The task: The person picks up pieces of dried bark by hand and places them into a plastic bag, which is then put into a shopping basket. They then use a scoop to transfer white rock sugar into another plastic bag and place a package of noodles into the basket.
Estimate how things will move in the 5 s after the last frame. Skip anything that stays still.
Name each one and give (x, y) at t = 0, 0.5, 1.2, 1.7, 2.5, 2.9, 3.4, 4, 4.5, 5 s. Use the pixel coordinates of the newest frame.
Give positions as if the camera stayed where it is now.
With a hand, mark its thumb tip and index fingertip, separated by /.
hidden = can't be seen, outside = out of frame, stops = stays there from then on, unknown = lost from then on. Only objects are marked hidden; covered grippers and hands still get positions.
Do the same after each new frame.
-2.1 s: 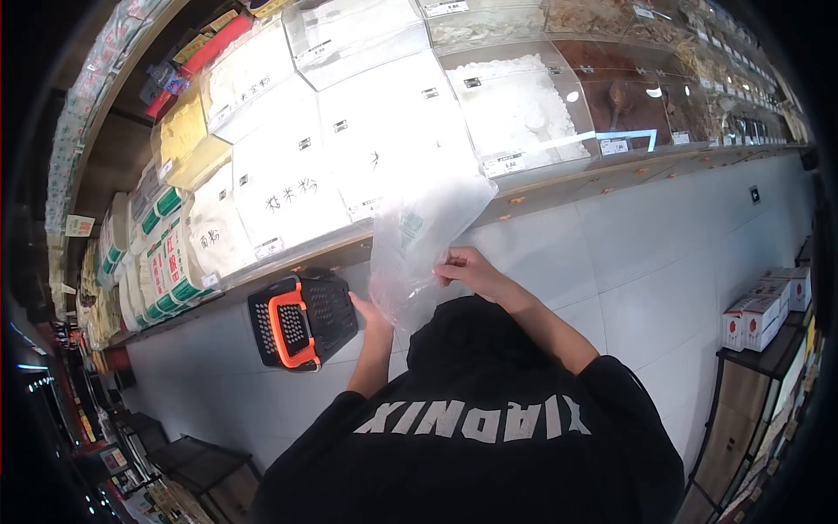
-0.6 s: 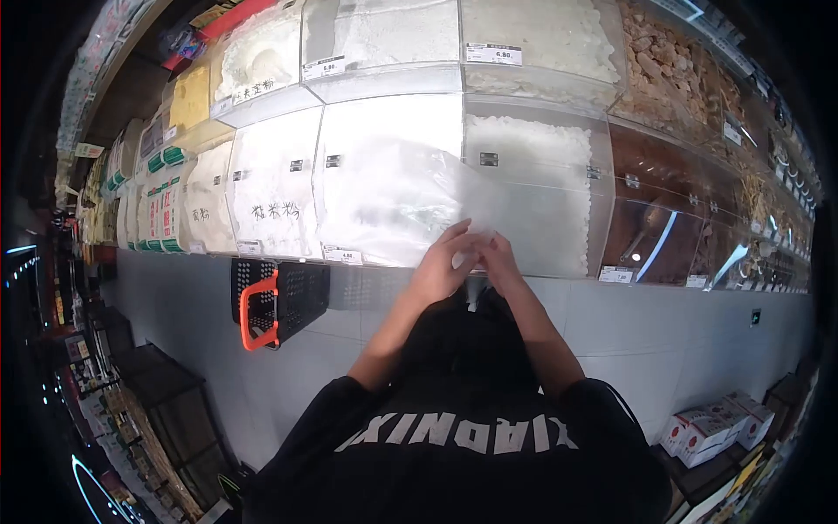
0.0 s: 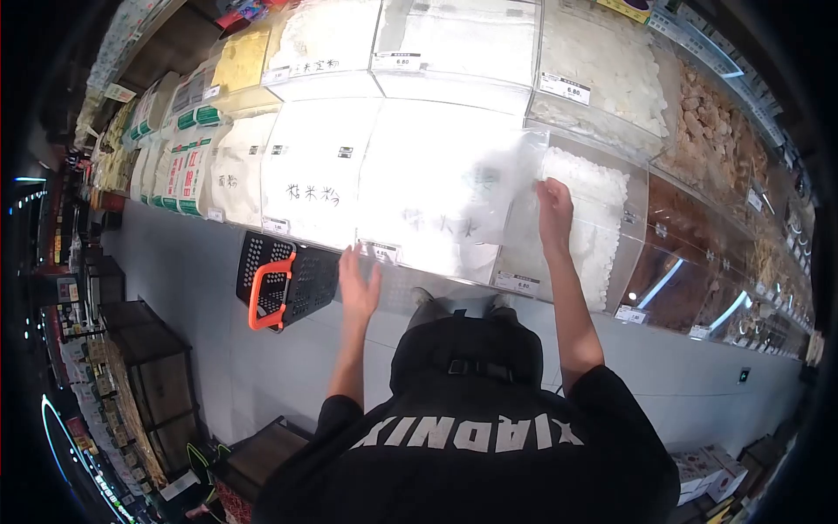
clear plastic bag: (487, 190) (464, 199) (464, 199) (464, 199) (464, 199) (464, 199) (456, 196) (432, 176) stops
black shopping basket with orange handle: (285, 279) (270, 274) (271, 281) (309, 290) (383, 309) (391, 310) (411, 304) stops
left hand: (376, 266)/(359, 245) (264, 309)/(243, 300) (282, 308)/(281, 312) (361, 330)/(357, 334) (418, 349)/(412, 357) (428, 315)/(406, 300) (508, 197)/(497, 162) (465, 168)/(447, 146) (480, 285)/(489, 291) (489, 290)/(496, 292)
right hand: (536, 188)/(541, 183) (287, 284)/(276, 268) (281, 304)/(282, 304) (355, 328)/(355, 326) (425, 347)/(415, 341) (461, 323)/(458, 310) (499, 277)/(504, 273) (563, 283)/(561, 284) (618, 319)/(607, 320) (628, 315)/(611, 315)

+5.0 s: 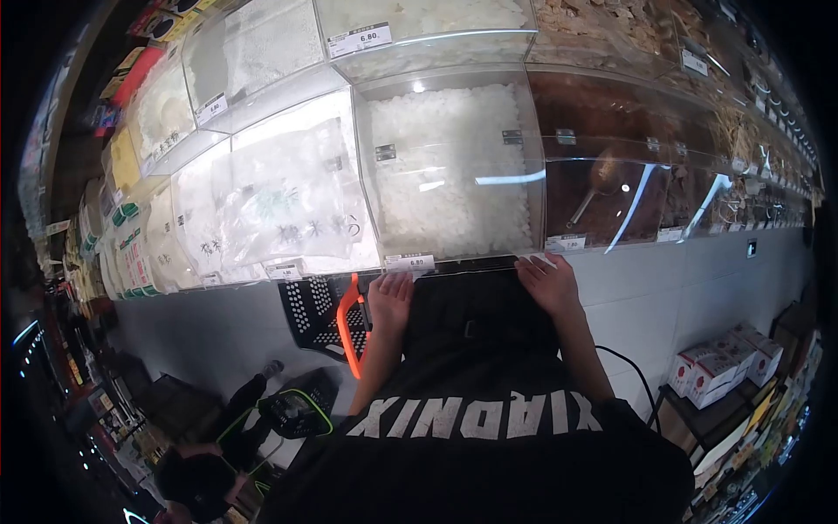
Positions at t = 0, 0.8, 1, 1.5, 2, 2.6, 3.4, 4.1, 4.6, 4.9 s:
clear plastic bag: (281, 203) (281, 203) (281, 203) (281, 203) (281, 203) (299, 219) (348, 250) (371, 238) (403, 221) (386, 223)
clear acrylic bin lid: (458, 210) (448, 135) (432, 83) (436, 74) stops
left hand: (382, 276)/(396, 271) (293, 186)/(302, 153) (321, 122)/(303, 102) (355, 105)/(333, 90) (340, 205)/(303, 193) (339, 210)/(343, 215) (358, 257)/(341, 258) (362, 229)/(359, 238) (396, 210)/(388, 218) (387, 208)/(377, 206)
right hand: (552, 252)/(532, 256) (589, 140)/(577, 117) (566, 100)/(564, 78) (530, 80)/(539, 67) (494, 179)/(494, 176) (464, 217)/(467, 214) (385, 247)/(400, 246) (425, 232)/(439, 237) (484, 226)/(502, 215) (475, 224)/(491, 215)

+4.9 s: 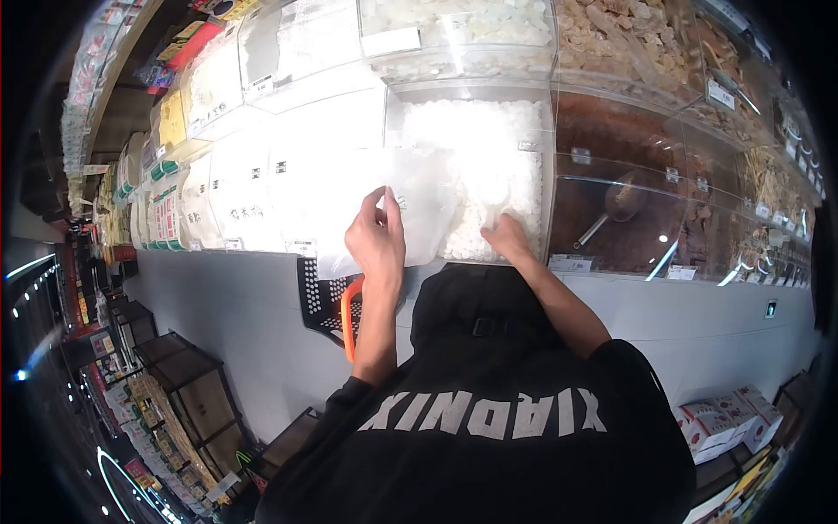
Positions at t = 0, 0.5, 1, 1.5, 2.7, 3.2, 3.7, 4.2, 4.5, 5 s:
clear plastic bag: (393, 210) (347, 201) (327, 202) (340, 206) (324, 243) (342, 235) (360, 224) (360, 221) (360, 202) (393, 162)
translucent plastic scoop: (490, 196) (480, 193) (473, 174) (501, 192) (424, 214) (404, 229) (437, 213) (504, 223) (515, 214) (504, 199)
left hand: (392, 193)/(385, 191) (403, 193)/(393, 180) (390, 189)/(384, 179) (420, 187)/(418, 184) (434, 258)/(452, 268) (331, 214)/(351, 205) (300, 205)/(320, 199) (286, 222)/(303, 212) (287, 225)/(282, 213) (403, 217)/(392, 204)
right hand: (485, 231)/(503, 225) (490, 215)/(494, 227) (487, 190)/(495, 202) (503, 232)/(511, 238) (461, 258)/(456, 245) (425, 212)/(428, 199) (500, 254)/(514, 241) (532, 252)/(540, 260) (526, 237)/(537, 242) (520, 222)/(522, 234)

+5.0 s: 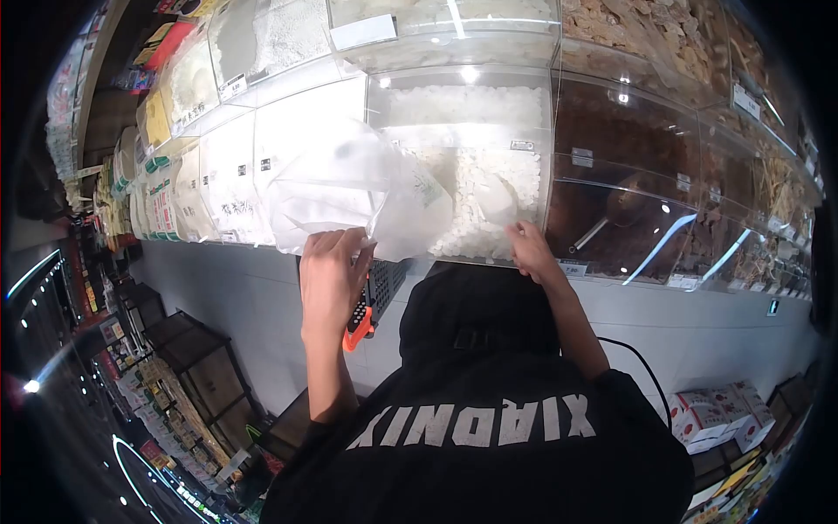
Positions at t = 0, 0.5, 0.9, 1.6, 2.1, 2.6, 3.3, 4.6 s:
clear plastic bag: (356, 194) (451, 236) (443, 252) (389, 267) (380, 267) (385, 268) (377, 258) (376, 234)
translucent plastic scoop: (495, 199) (479, 204) hidden hidden hidden (512, 215) (422, 245) (480, 230)
left hand: (375, 244)/(362, 230) (483, 312)/(467, 269) (380, 235)/(364, 220) (328, 226)/(325, 231) (324, 223)/(337, 228) (333, 218)/(349, 219) (340, 221)/(356, 215) (297, 232)/(308, 228)
right hand: (511, 226)/(513, 237) (500, 209)/(505, 223) (491, 204)/(496, 210) (472, 198)/(476, 204) (502, 239)/(502, 250) (527, 280)/(518, 303) (444, 300)/(469, 305) (498, 253)/(502, 266)

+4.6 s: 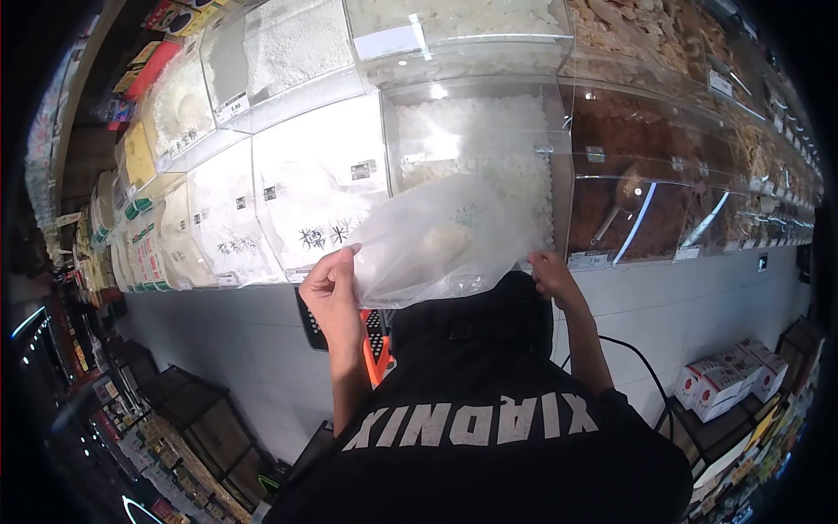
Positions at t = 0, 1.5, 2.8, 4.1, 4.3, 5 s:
clear plastic bag: (439, 245) (475, 295) (471, 285) (452, 277) (458, 274) (475, 282)
translucent plastic scoop: (511, 236) hidden (509, 250) (556, 224) (518, 223) (510, 209)
left hand: (348, 252)/(358, 247) (406, 249)/(391, 250) (414, 216)/(427, 229) (382, 234)/(398, 241) (389, 229)/(403, 236) (431, 284)/(422, 288)
right hand: (533, 254)/(537, 267) (500, 205)/(503, 224) (556, 306)/(559, 332) (585, 260)/(588, 277) (541, 247)/(548, 260) (532, 224)/(539, 239)

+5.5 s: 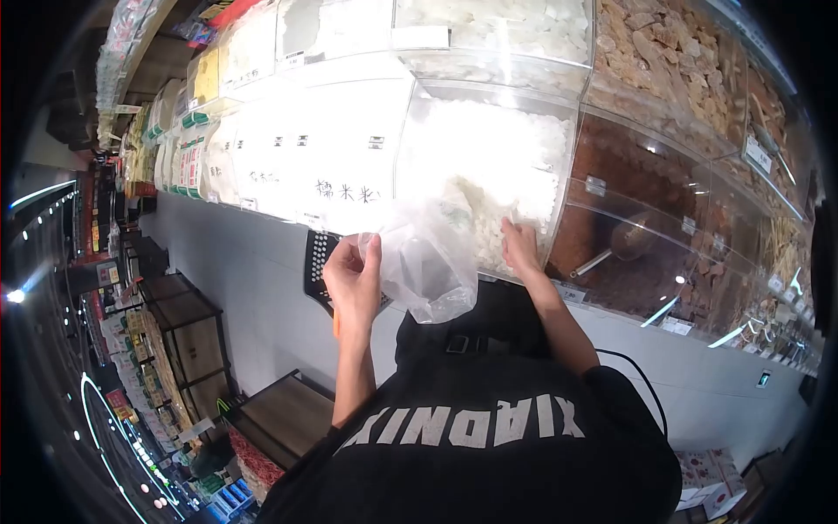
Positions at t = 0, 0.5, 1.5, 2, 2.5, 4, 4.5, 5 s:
clear plastic bag: (426, 255) (426, 255) (433, 262) (405, 234) (398, 236) (387, 236) (390, 227) (404, 229)
translucent plastic scoop: (495, 207) (482, 202) (486, 206) (494, 206) (503, 207) (434, 237) (508, 226) (496, 216)
left hand: (379, 240)/(376, 244) (468, 324)/(455, 280) (401, 243)/(395, 233) (392, 171)/(386, 175) (389, 165)/(393, 179) (371, 173)/(380, 182) (361, 181)/(370, 189) (367, 185)/(375, 194)
right hand: (506, 221)/(505, 235) (499, 209)/(496, 224) (498, 210)/(509, 218) (495, 204)/(494, 224) (506, 245)/(506, 264) (470, 287)/(482, 287) (519, 252)/(526, 266) (510, 226)/(516, 244)

